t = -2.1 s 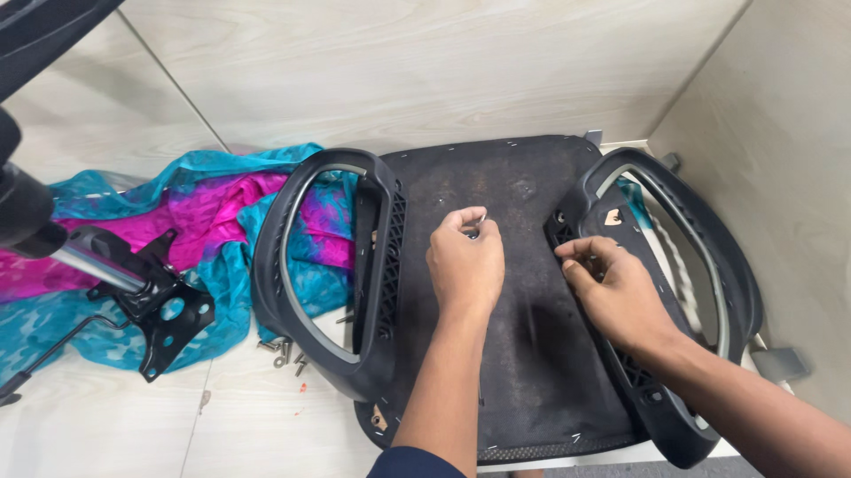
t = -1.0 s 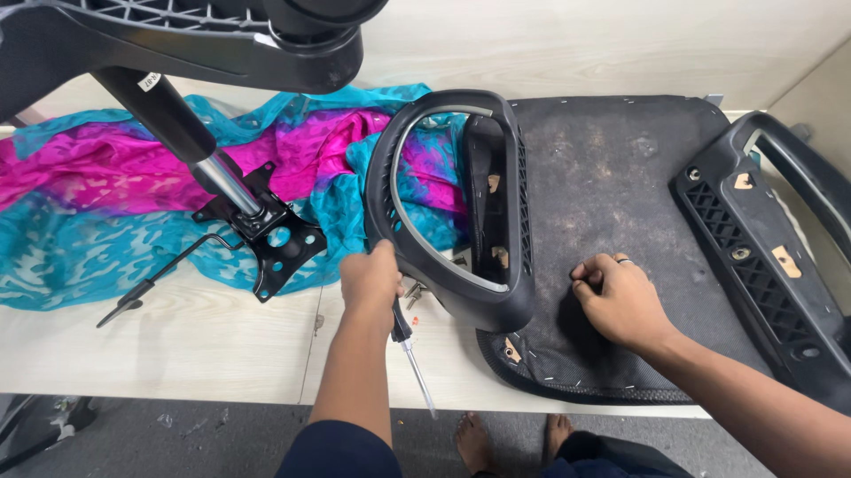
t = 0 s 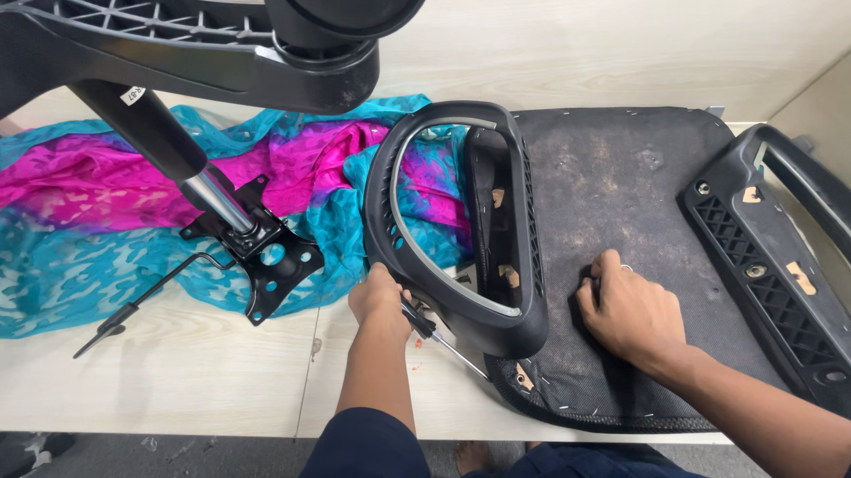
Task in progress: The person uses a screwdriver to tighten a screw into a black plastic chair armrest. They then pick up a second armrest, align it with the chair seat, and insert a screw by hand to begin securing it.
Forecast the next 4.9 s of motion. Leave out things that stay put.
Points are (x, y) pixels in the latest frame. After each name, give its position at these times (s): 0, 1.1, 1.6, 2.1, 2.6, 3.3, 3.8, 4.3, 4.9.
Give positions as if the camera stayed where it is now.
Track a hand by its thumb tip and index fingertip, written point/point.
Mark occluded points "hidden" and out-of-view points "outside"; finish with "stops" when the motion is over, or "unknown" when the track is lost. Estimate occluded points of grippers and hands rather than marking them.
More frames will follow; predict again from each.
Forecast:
black-handled screwdriver: (425, 328) (428, 304) (471, 306) (525, 297) (550, 275) (624, 250) (626, 238) (624, 236) (621, 222)
black plastic loop armrest: (459, 226) (459, 226) (459, 226) (459, 226) (459, 226) (459, 226) (454, 233) (452, 226) (441, 209)
left hand: (380, 268)/(390, 279) (381, 236)/(384, 242) (431, 217)/(449, 229) (475, 201)/(493, 215) (515, 185)/(531, 214) (491, 219)/(471, 228) (487, 210)/(455, 240) (534, 250)/(531, 276) (477, 199)/(495, 215)
right hand: (585, 282)/(602, 272) (582, 278)/(601, 283) (581, 286)/(595, 283) (539, 271)/(527, 324) (537, 285)/(556, 327) (625, 272)/(642, 259) (634, 281)/(651, 245) (631, 280)/(650, 244) (564, 309)/(548, 281)

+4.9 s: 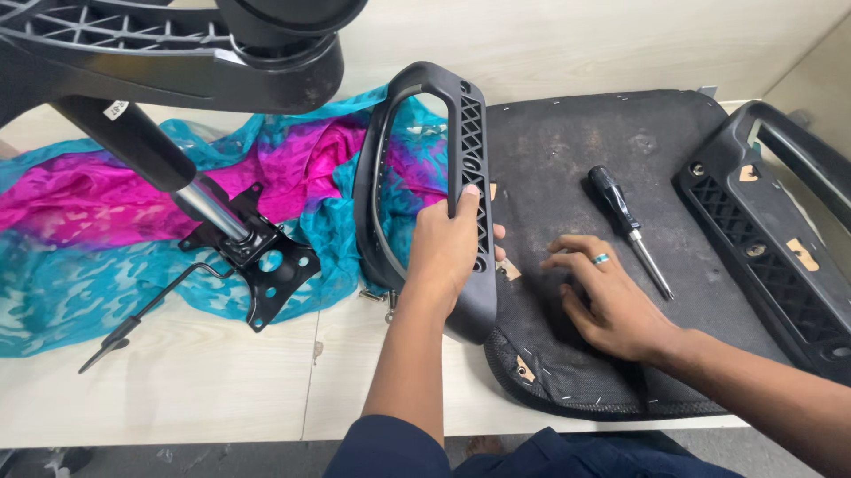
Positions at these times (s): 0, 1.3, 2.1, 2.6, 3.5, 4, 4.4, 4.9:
black plastic loop armrest: (436, 199) (420, 188) (414, 191) (417, 190) (522, 232) (599, 283) (629, 269) (612, 262)
black padded chair seat: (625, 252) (617, 229) (619, 230) (628, 224) (668, 237) (718, 246) (738, 242) (750, 242)
left hand: (472, 188)/(492, 204) (454, 178)/(477, 196) (459, 168)/(477, 213) (449, 174)/(466, 208) (501, 193)/(521, 225) (559, 217)/(583, 254) (576, 209)/(587, 243) (552, 231)/(568, 229)
right hand: (565, 295)/(547, 268) (487, 297)/(477, 291) (487, 302)/(478, 293) (492, 267)/(508, 260) (516, 233)/(526, 248) (543, 225)/(517, 228) (561, 205)/(568, 214) (572, 216)/(590, 229)

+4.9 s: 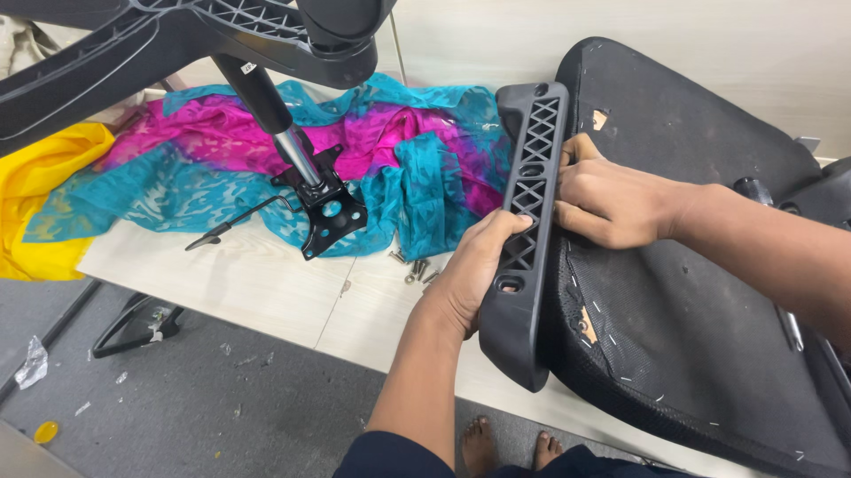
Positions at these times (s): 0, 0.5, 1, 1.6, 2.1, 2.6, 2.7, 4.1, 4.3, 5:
black padded chair seat: (698, 259) (689, 255) (677, 256) (676, 255) (662, 248) (647, 244) (644, 243) (649, 243) stops
left hand: (524, 215)/(544, 219) (495, 184)/(540, 201) (506, 175)/(556, 195) (527, 162)/(575, 198) (546, 169)/(533, 210) (564, 177)/(530, 207) (562, 178)/(535, 211) (573, 193)/(565, 204) (533, 173)/(556, 206) (546, 199)/(553, 232)
right hand: (553, 209)/(576, 228) (549, 219)/(555, 241) (554, 235)/(564, 254) (571, 226)/(546, 236) (570, 223)/(570, 249) (573, 215)/(584, 204) (571, 218)/(583, 202) (572, 213)/(590, 189) (577, 218)/(586, 188) (578, 219)/(592, 197)

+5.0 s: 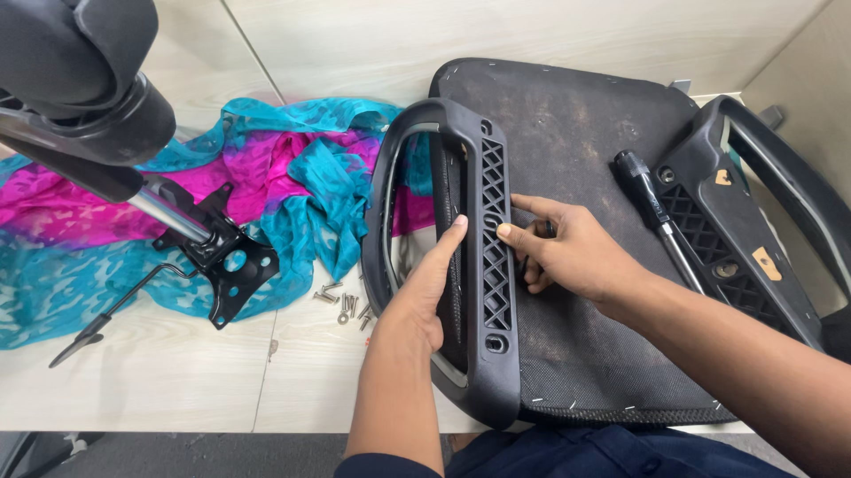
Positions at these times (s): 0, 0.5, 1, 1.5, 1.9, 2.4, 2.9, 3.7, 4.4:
black padded chair seat: (578, 242) (576, 244) (574, 242) (564, 239) (564, 238) (562, 236) (555, 232) stops
left hand: (464, 217)/(481, 241) (494, 241)/(491, 252) (483, 235)/(488, 249) (472, 221)/(482, 242) (463, 212)/(473, 248) (411, 188)/(443, 247) (450, 203)/(472, 226) (463, 195)/(483, 223) (485, 205)/(484, 234)
right hand: (501, 231)/(510, 200) (502, 229)/(505, 214) (503, 235)/(499, 220) (495, 255)/(497, 219) (488, 260)/(490, 217) (483, 273)/(487, 214) (452, 280)/(497, 207) (453, 280)/(504, 216) (490, 268)/(498, 220)

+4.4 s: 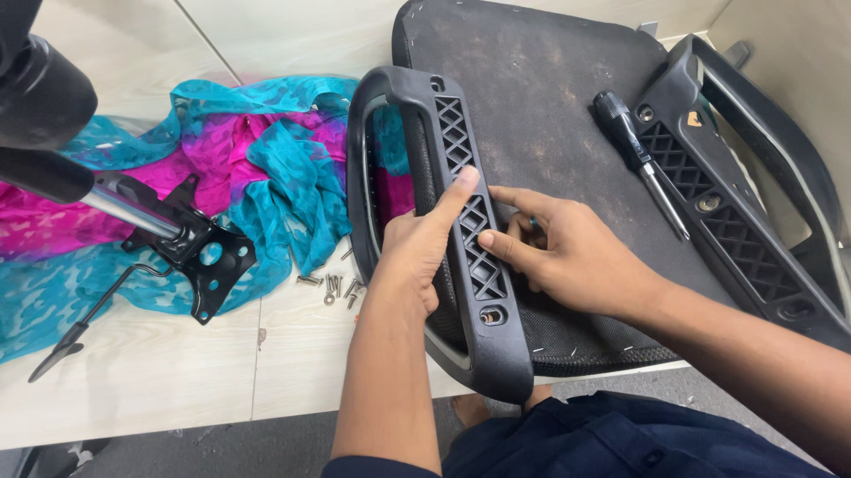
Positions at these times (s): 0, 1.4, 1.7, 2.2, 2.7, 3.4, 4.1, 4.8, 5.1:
black padded chair seat: (545, 190) (584, 201) (585, 201) (577, 199) stops
left hand: (468, 174)/(472, 204) (492, 202)/(485, 219) (493, 204)/(454, 220) (498, 203)/(476, 218) (502, 205)/(454, 221) (499, 203)/(474, 219) (375, 283)/(355, 273) (363, 302)/(354, 293) (359, 301)/(354, 298)
right hand: (480, 241)/(484, 188) (516, 201)/(416, 177) (510, 204)/(412, 199) (505, 207)/(418, 195) (496, 218)/(424, 208) (499, 205)/(430, 198) (497, 206)/(437, 199) (505, 204)/(452, 199) (509, 201)/(459, 197)

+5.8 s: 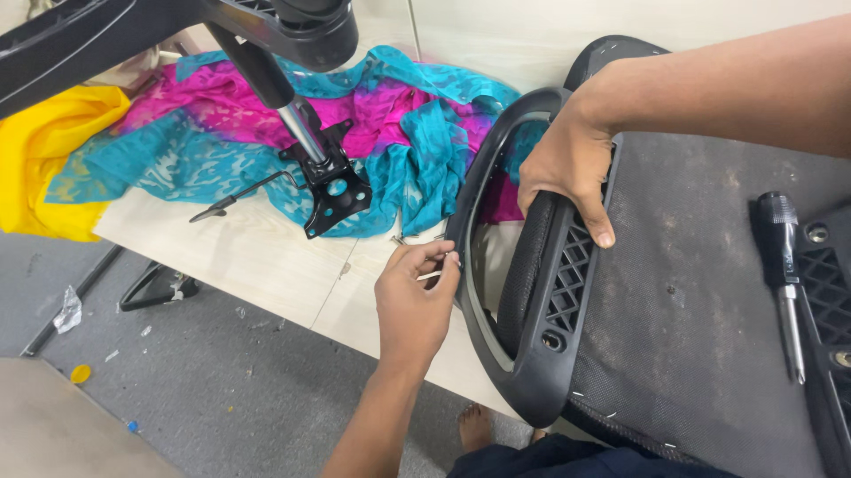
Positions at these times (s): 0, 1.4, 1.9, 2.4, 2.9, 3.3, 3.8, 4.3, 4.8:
silver screw: (431, 275) (561, 336) hidden hidden hidden hidden hidden hidden hidden
left hand: (455, 259)/(452, 245) (573, 351)/(569, 329) (567, 344)/(561, 331) (579, 343)/(559, 333) (565, 336)/(549, 329) (570, 345)/(570, 330) (573, 339)/(556, 335) (568, 336)/(555, 330) (570, 334)/(546, 326)
right hand: (619, 246)/(572, 232) (617, 246)/(567, 226) (613, 242)/(563, 223) (615, 244)/(565, 223) (615, 238)/(562, 221) (614, 239)/(560, 224) (614, 241)/(558, 219) stops

